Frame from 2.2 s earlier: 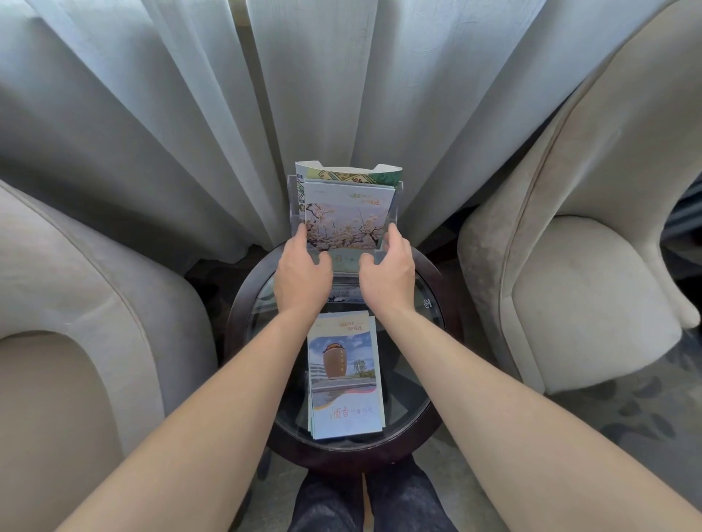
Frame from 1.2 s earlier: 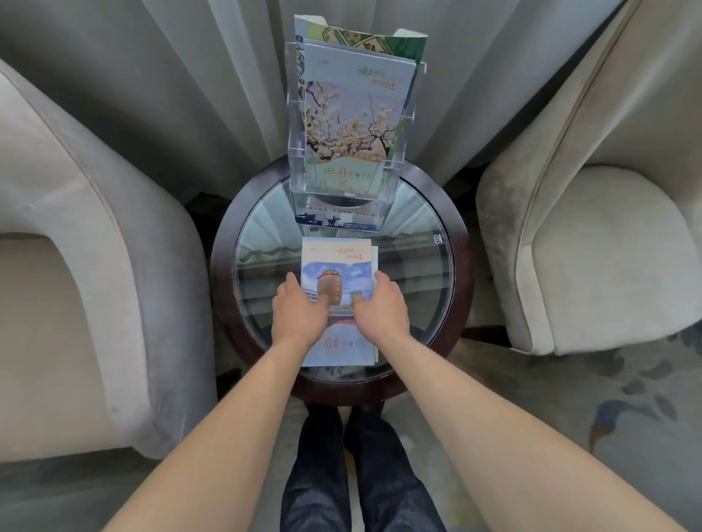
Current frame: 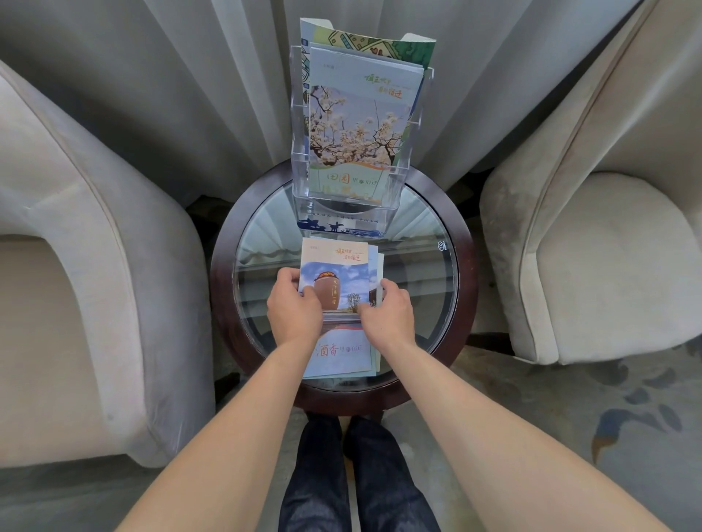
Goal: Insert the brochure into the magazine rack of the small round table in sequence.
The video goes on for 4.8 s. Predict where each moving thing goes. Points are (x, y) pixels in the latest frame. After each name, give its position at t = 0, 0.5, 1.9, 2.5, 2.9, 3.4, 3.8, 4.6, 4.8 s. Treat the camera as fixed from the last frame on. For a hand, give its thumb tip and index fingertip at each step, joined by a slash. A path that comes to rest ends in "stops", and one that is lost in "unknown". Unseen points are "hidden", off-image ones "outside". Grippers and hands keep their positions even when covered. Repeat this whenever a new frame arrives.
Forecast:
stack of brochures with brown jar cover: (340, 306) (332, 310) (357, 128) (364, 78) (360, 126) (361, 159) (353, 162) (362, 159) (364, 160)
left hand: (303, 286)/(306, 279) (296, 296)/(294, 282) (309, 110)/(302, 98) (315, 69)/(305, 56) (313, 122)/(310, 108) (313, 157)/(318, 141) (316, 166)/(304, 139) (319, 160)/(307, 137) (324, 162)/(303, 136)
right hand: (362, 302)/(375, 285) (367, 302)/(377, 288) (398, 138)/(414, 125) (406, 99)/(419, 88) (400, 136)/(408, 127) (400, 162)/(405, 158) (387, 164)/(395, 151) (397, 153)/(404, 138) (398, 158)/(410, 139)

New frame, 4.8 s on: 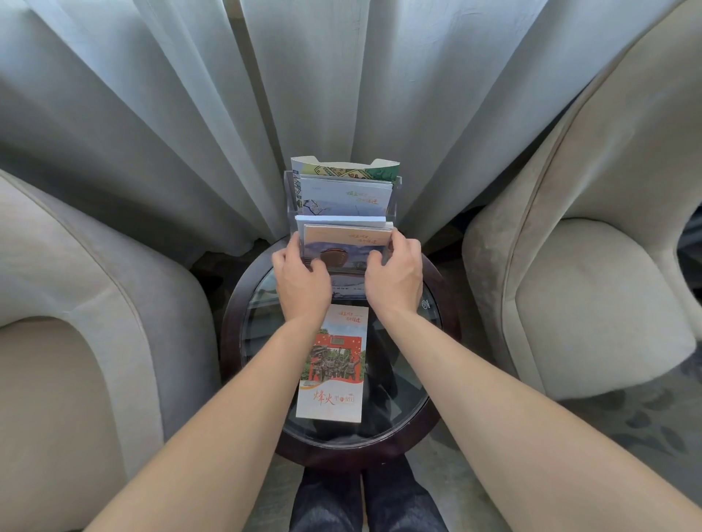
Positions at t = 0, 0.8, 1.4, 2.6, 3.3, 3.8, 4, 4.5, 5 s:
stack of brochures with brown jar cover: (346, 264) (346, 261) (351, 262) (355, 261) (354, 259) (355, 259) (351, 259) (353, 258) (355, 252)
left hand: (313, 256)/(296, 234) (322, 273)/(307, 255) (332, 280)/(314, 254) (328, 279)/(309, 254) (331, 279)/(307, 248) (329, 276)/(317, 248) (327, 276)/(314, 249) (336, 282)/(308, 249) (330, 288)/(310, 257)
right hand: (376, 249)/(385, 231) (370, 270)/(378, 252) (373, 274)/(381, 258) (372, 274)/(394, 251) (371, 274)/(394, 249) (373, 277)/(390, 253) (370, 279)/(386, 255) (362, 285)/(388, 255) (357, 297)/(377, 271)

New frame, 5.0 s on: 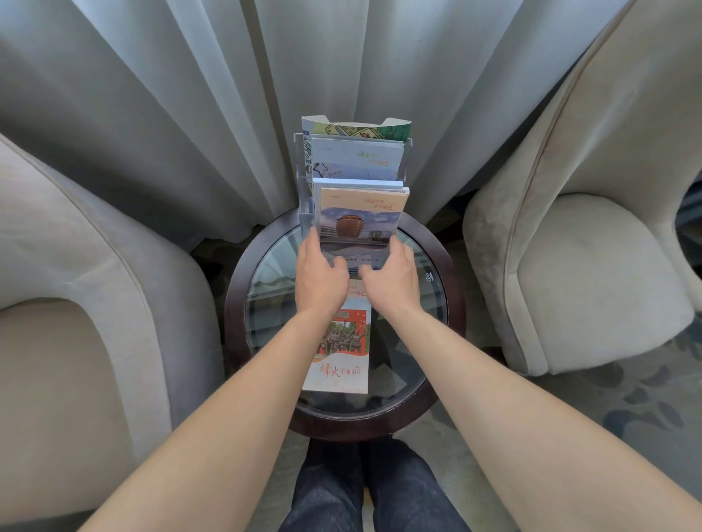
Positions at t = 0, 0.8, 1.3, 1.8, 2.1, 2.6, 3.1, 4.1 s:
stack of brochures with brown jar cover: (356, 231) (354, 201) stops
brochure with red picture cover: (341, 335) (342, 335) (341, 340) (353, 312) (360, 278) (359, 210) (359, 226) (360, 227)
left hand: (336, 255)/(315, 225) (327, 335)/(307, 318) (311, 333)/(312, 325) (316, 300)/(320, 299) (324, 268)/(328, 269) (317, 197)/(321, 198) (312, 219)/(317, 222) (333, 234)/(318, 205)
right hand: (363, 264)/(383, 239) (360, 340)/(367, 322) (359, 335)/(369, 315) (375, 301)/(381, 295) (379, 268)/(390, 256) (398, 202)/(395, 207) (395, 216)/(391, 221) (379, 227)/(401, 202)

